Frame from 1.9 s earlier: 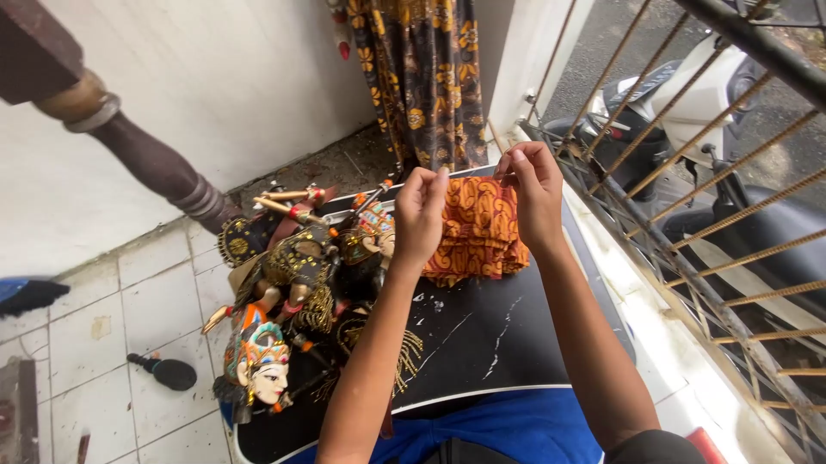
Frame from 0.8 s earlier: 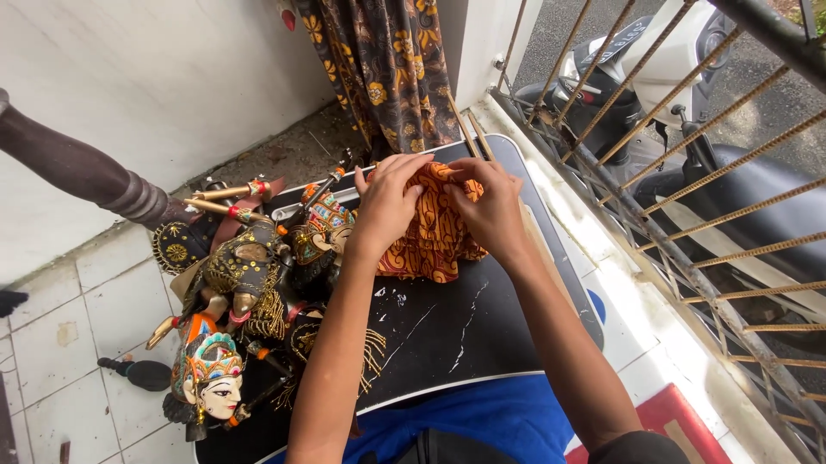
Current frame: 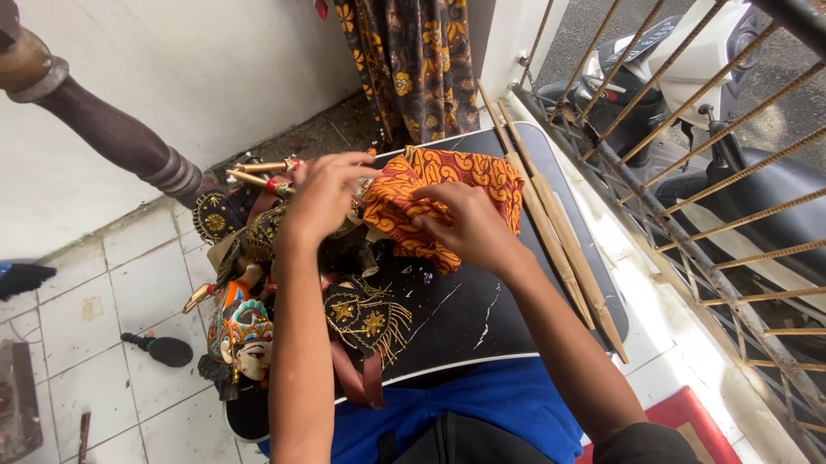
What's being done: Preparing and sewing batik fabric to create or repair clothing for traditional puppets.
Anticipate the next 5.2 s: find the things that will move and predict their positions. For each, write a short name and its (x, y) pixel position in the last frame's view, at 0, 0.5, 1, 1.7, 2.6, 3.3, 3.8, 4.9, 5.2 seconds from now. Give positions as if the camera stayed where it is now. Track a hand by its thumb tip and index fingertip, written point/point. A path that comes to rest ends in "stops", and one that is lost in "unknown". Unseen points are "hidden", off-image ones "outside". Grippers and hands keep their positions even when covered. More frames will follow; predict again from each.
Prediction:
orange and red batik cloth: (436, 200) (448, 204) (448, 207) (440, 211) (411, 226) (433, 226) (433, 226) (433, 226) (426, 218)
brown and gold batik cloth: hidden hidden hidden hidden (453, 177) (481, 190) (480, 181) (471, 144) (463, 136)
left hand: (353, 188)/(380, 182) (463, 135)/(456, 127) (469, 160)/(472, 145) (439, 165)/(447, 136) (413, 203)/(413, 180) (464, 180)/(469, 174) (455, 173)/(467, 136) (443, 141)/(445, 138) (428, 134)/(429, 129)
right hand: (417, 220)/(409, 195) (428, 238)/(407, 224) (507, 175)/(509, 153) (483, 171)/(480, 150) (459, 204)/(452, 189) (499, 185)/(498, 168) (491, 166)/(488, 161) (491, 169)/(520, 120) (439, 239)/(442, 205)

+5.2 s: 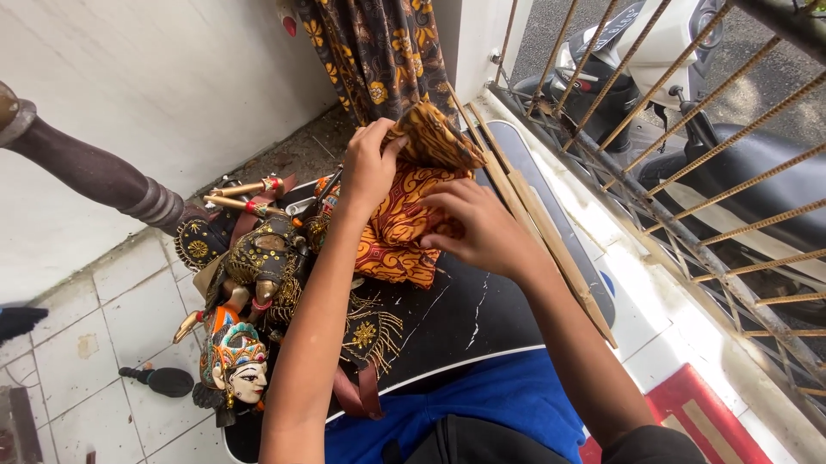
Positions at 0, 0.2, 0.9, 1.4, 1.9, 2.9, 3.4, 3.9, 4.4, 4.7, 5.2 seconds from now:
orange and red batik cloth: (407, 222) (407, 216) (403, 219) (402, 203) (413, 208) (422, 189) (409, 190) (391, 255) stops
brown and gold batik cloth: (436, 138) (431, 130) (353, 118) (294, 137) (307, 135) (331, 149) (317, 154) (282, 156) (343, 176) (340, 164) (322, 174)
left hand: (402, 139)/(402, 134) (395, 135)/(393, 131) (313, 120)/(313, 116) (253, 142)/(254, 145) (266, 133)/(267, 138) (294, 141)/(294, 145) (277, 146)/(277, 154) (215, 155)/(222, 150) (294, 155)/(277, 151) (306, 150)/(275, 142) (234, 168)/(302, 138)
right hand: (420, 242)/(420, 208) (440, 232)/(429, 194) (456, 242)/(435, 205) (397, 261)/(390, 215) (440, 216)/(424, 198) (437, 198)/(453, 151) (412, 201)/(414, 167) (362, 194)/(378, 135) (414, 155)/(419, 120) (394, 171)/(400, 126) (394, 204)/(366, 201)

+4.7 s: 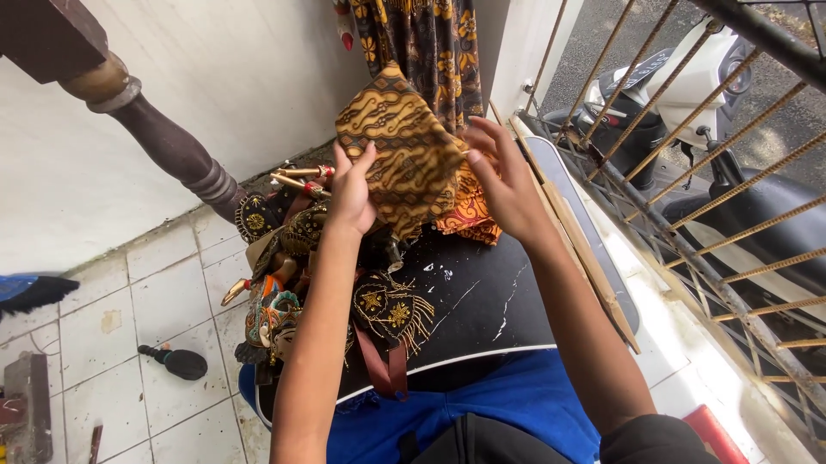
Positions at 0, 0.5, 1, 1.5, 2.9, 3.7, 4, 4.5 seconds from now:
brown and gold batik cloth: (400, 155) (393, 156) (391, 161) (396, 173) (432, 190) (431, 177) (421, 185) (419, 192)
left hand: (375, 138)/(342, 132) (311, 147)/(368, 130) (346, 163)/(322, 121) (362, 174)/(351, 139) (434, 157)/(435, 145) (406, 139)/(411, 131) (405, 147)/(405, 129) (409, 149)/(413, 142)
right hand: (463, 154)/(468, 119) (455, 185)/(433, 178) (452, 219)/(446, 204) (427, 193)/(454, 161) (504, 141)/(512, 111) (491, 151)/(478, 142) (503, 148)/(475, 144) (464, 182)/(463, 164)

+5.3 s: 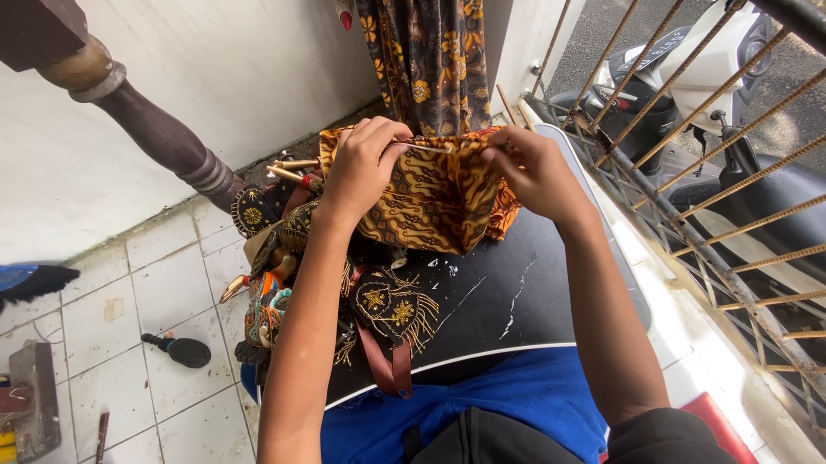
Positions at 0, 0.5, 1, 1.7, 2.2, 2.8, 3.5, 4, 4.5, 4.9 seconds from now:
brown and gold batik cloth: (426, 193) (435, 193) (433, 193) (426, 209) (429, 210) (443, 204) (444, 196) (431, 176) (433, 210) (432, 209)
left hand: (407, 145)/(411, 138) (405, 136)/(400, 150) (375, 125)/(370, 120) (433, 155)/(430, 156) (433, 156)/(433, 159) (448, 192)/(444, 190) (420, 163)/(427, 163) (415, 102)/(421, 93) (399, 112)/(400, 97) (404, 112)/(401, 123)
right hand: (490, 154)/(489, 156) (524, 133)/(509, 141) (525, 135)/(510, 142) (482, 192)/(498, 183) (508, 134)/(493, 164) (507, 139)/(507, 124) (526, 132)/(526, 119) (547, 108)/(563, 104) (523, 113)/(538, 106) (519, 115)/(524, 109)

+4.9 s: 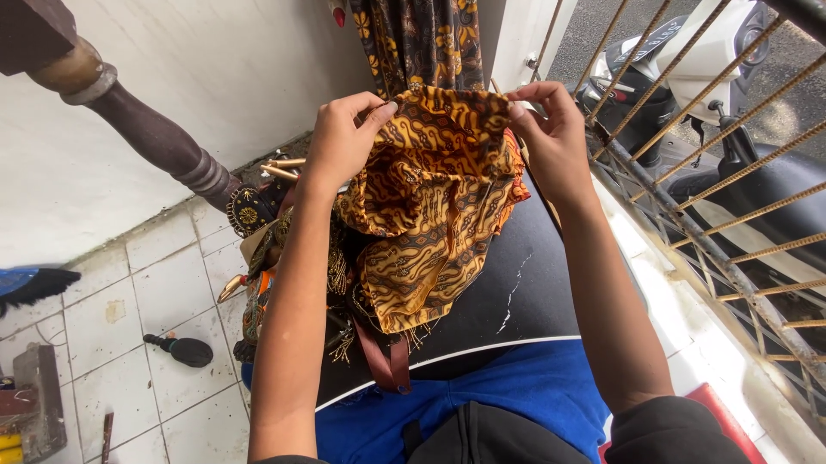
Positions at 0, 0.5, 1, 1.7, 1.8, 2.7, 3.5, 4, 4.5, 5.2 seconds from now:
brown and gold batik cloth: (426, 204) (426, 204) (424, 225) (428, 228) (427, 228) (422, 228) (421, 230) (419, 199) (430, 194) (429, 222)
left hand: (396, 106)/(393, 118) (382, 107)/(385, 115) (427, 125)/(441, 81) (437, 135)/(437, 124) (454, 150)/(452, 120) (396, 198)/(406, 192) (409, 226)/(412, 207) (426, 176)/(392, 71) (402, 175)/(405, 151) (430, 204)/(422, 136)
right hand: (511, 107)/(516, 101) (496, 122)/(511, 98) (466, 162)/(454, 151) (476, 140)/(478, 128) (476, 140)/(481, 128) (474, 175)/(465, 163) (467, 176)/(470, 160) (462, 135)/(471, 134) (454, 148)/(451, 159) (458, 218)/(434, 218)

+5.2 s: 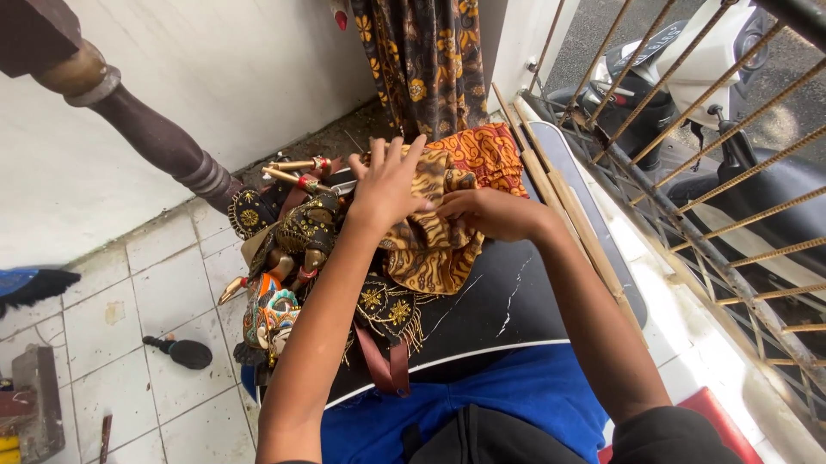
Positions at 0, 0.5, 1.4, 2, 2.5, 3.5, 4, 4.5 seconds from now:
orange and red batik cloth: (485, 160) (485, 160) (485, 160) (499, 179) (497, 180) (522, 189) (506, 225) (440, 206)
brown and gold batik cloth: (429, 226) (425, 228) (383, 213) (390, 250) stops
left hand: (429, 208)/(422, 141) (414, 202)/(421, 172) (367, 169)/(391, 150) (480, 134)/(476, 123) (489, 167)/(486, 146) (490, 177)/(479, 79) (460, 169)/(446, 100) (386, 89)/(389, 86)
right hand: (456, 223)/(433, 222) (463, 194)/(453, 167) (428, 173)/(409, 141) (516, 143)/(511, 111) (509, 166)/(517, 148) (519, 89)/(524, 82) (502, 92)/(478, 83) (453, 154)/(458, 123)

